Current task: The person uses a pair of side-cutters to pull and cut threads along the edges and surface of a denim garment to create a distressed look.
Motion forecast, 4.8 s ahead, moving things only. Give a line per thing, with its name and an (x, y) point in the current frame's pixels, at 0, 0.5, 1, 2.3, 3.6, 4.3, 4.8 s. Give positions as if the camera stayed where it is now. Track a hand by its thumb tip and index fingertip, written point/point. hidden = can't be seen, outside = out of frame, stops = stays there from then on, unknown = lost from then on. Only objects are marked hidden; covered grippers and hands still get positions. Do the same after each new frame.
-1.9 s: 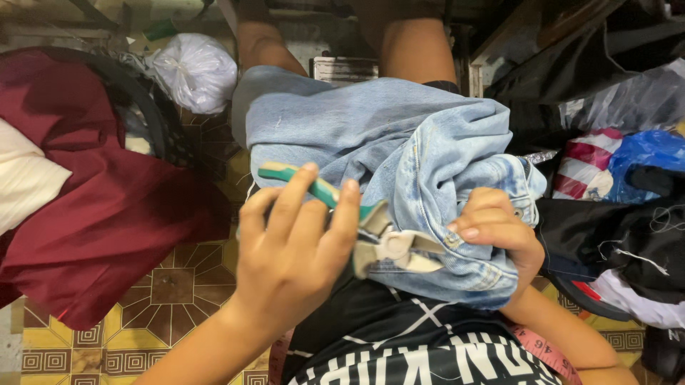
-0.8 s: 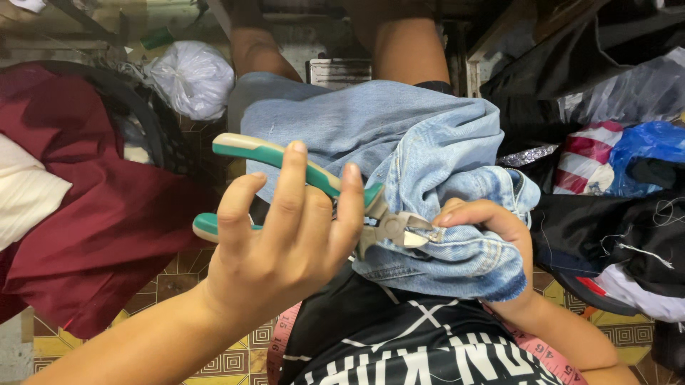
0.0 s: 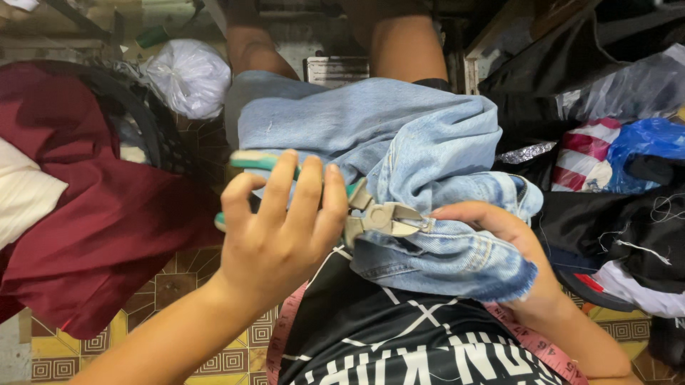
green-handled side-cutters: (326, 205) (311, 217) (311, 201) (335, 223) (332, 233) (331, 226) (330, 222)
left hand: (332, 178)/(335, 176) (359, 195)/(358, 166) (309, 188)/(316, 165) (352, 198)/(367, 186) (351, 199)/(353, 193) (350, 208)/(338, 199) (357, 190)/(356, 180)
right hand: (454, 243)/(436, 218) (458, 237)/(435, 220) (519, 305)/(443, 245) (449, 246)/(444, 250) (453, 243)/(445, 244) (450, 239)/(440, 236) (449, 235)/(442, 239)

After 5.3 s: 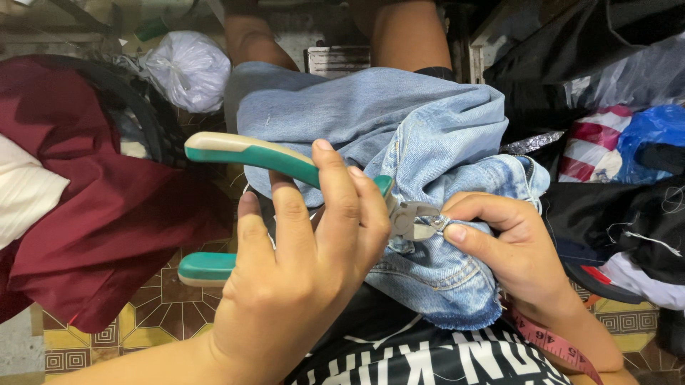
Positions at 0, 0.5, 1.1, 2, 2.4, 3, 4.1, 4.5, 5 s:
green-handled side-cutters: (323, 216) (324, 217) (321, 213) (313, 221) (316, 222) (314, 224) (331, 242) (315, 224) (326, 227)
left hand: (357, 185)/(352, 173) (340, 191)/(340, 177) (334, 184)/(337, 179) (326, 191)/(322, 188) (331, 190)/(327, 186) (335, 200)/(332, 187) (326, 255)/(331, 237) (329, 213)/(327, 195) (333, 209)/(333, 199)
right hand: (448, 230)/(442, 231) (445, 227)/(436, 230) (438, 226)/(429, 229) (444, 237)/(435, 240) (440, 237)/(433, 238) (435, 234)/(431, 236) (424, 231)/(417, 234) (430, 232)/(422, 234) (427, 236)/(419, 237)

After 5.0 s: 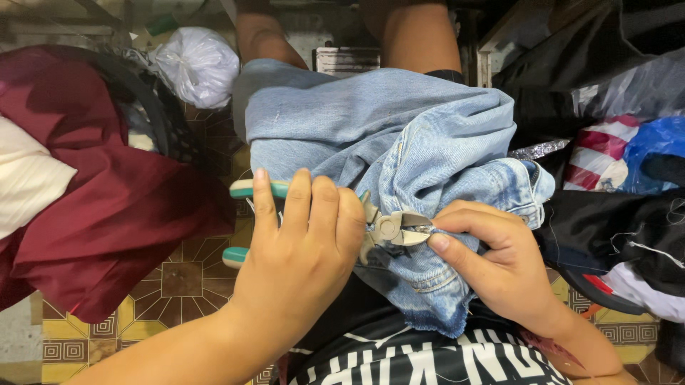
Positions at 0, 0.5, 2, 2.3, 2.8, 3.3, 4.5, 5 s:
green-handled side-cutters: (334, 226) (389, 213) (383, 210) (389, 257) (388, 207) (368, 188) (362, 258) (324, 264)
left hand: (341, 208)/(341, 198) (433, 237)/(383, 227) (393, 229)/(398, 197) (436, 254)/(407, 235) (410, 216)/(407, 198) (415, 214)/(398, 190) (414, 247)/(400, 235) (331, 262)/(328, 199)
right hand: (433, 238)/(426, 239) (419, 231)/(433, 220) (427, 224)/(406, 207) (423, 193)/(429, 196) (442, 206)/(439, 212) (438, 205)/(435, 207) (457, 217)/(469, 214) (462, 219)/(451, 214)

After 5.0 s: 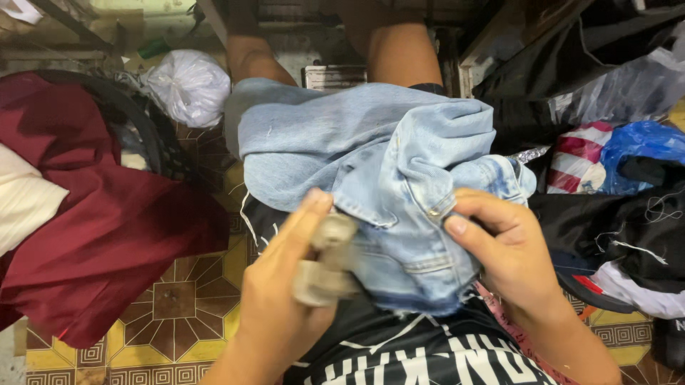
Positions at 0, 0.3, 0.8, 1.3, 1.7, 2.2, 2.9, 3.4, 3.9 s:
green-handled side-cutters: (319, 269) (348, 222) (348, 212) (334, 218) (335, 221) (332, 214) stops
left hand: (326, 268)/(321, 206) (315, 208)/(340, 171) (367, 202)/(377, 169) (355, 196)/(348, 175) (365, 198)/(359, 175) (343, 200)/(369, 174) (355, 190)/(356, 175) (363, 195)/(371, 171) (352, 189)/(365, 174)
right hand: (450, 223)/(440, 218) (459, 234)/(445, 226) (459, 231)/(438, 235) (449, 231)/(430, 232) (450, 233)/(436, 225) (447, 236)/(431, 232) (453, 228)/(429, 208) (452, 231)/(431, 225) (455, 233)/(430, 223)

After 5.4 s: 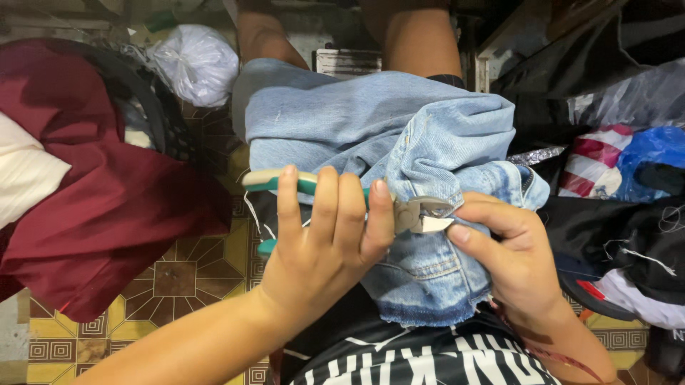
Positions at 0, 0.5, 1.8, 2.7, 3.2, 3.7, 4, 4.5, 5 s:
green-handled side-cutters: (353, 214) (355, 214) (333, 210) (324, 179) (292, 205) (309, 223) (342, 224) (341, 215) (342, 233)
left hand: (368, 201)/(382, 189) (374, 195)/(378, 185) (326, 205)/(351, 174) (323, 193)/(365, 170) (329, 214)/(328, 185) (343, 238)/(345, 219) (332, 231)/(319, 241) (320, 205)/(315, 206) (341, 228)/(323, 191)
right hand: (453, 232)/(444, 221) (456, 227)/(449, 221) (451, 225)/(457, 211) (465, 224)/(468, 206) (443, 240)/(442, 228) (467, 222)/(466, 211) (468, 216)/(455, 214) (464, 215)/(461, 224) (449, 228)/(457, 218)

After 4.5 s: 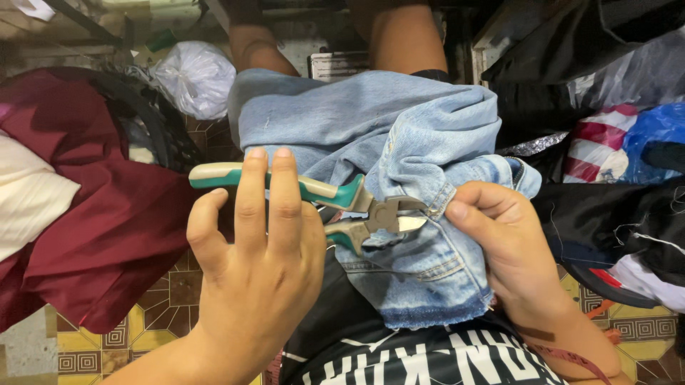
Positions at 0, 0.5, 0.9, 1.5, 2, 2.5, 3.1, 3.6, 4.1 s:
green-handled side-cutters: (319, 214) (317, 231) (319, 243) (319, 237) (315, 241) (315, 228) (360, 208) (368, 205) (388, 204)
light blue denim jeans: (396, 169) (396, 169) (398, 169) (398, 169) (398, 169) (394, 167) (392, 155) (390, 144) (401, 138)
left hand: (295, 206)/(294, 207) (314, 226)/(297, 192) (330, 225)/(307, 196) (331, 211)/(400, 176) (331, 214)/(319, 196) (314, 196)/(314, 201) (348, 236)/(346, 202) (362, 231)/(359, 208) (376, 215)/(374, 202)
right hand: (450, 208)/(449, 217) (437, 221)/(445, 211) (440, 216)/(446, 207) (451, 226)/(455, 218) (444, 225)/(450, 217) (428, 214)/(432, 208) (427, 223)/(433, 154) (463, 222)/(492, 175) (393, 224)/(370, 151)

